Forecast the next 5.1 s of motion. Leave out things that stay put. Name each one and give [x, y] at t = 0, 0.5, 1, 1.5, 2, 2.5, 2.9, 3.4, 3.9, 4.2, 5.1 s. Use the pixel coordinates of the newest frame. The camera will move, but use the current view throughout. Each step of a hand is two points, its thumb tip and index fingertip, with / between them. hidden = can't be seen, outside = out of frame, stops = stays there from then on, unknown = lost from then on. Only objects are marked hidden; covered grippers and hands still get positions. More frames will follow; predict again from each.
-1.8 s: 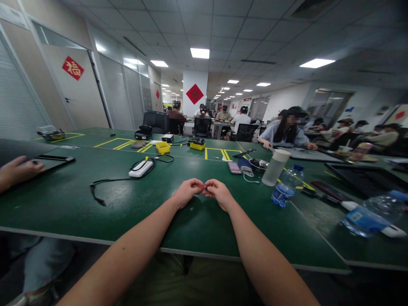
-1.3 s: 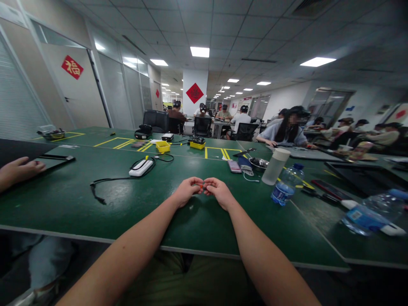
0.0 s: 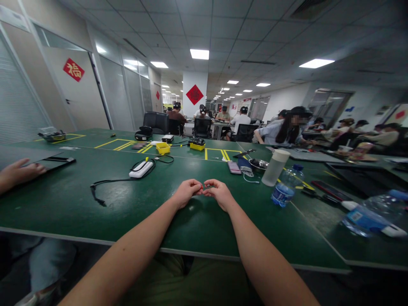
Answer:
small red and silver part: [204, 187] [203, 186] [203, 187] [203, 187] [203, 186] [203, 187] [203, 187] [204, 188] [204, 188] [204, 188] [193, 185]
left hand: [203, 187]/[202, 187] [202, 187]/[202, 185] [202, 187]/[202, 185] [202, 188]/[202, 186] [202, 188]/[202, 186] [203, 188]/[202, 186] [204, 189]/[202, 187] [206, 193]/[204, 188] [205, 194]/[204, 187] [206, 194]/[208, 186] [194, 186]/[194, 178]

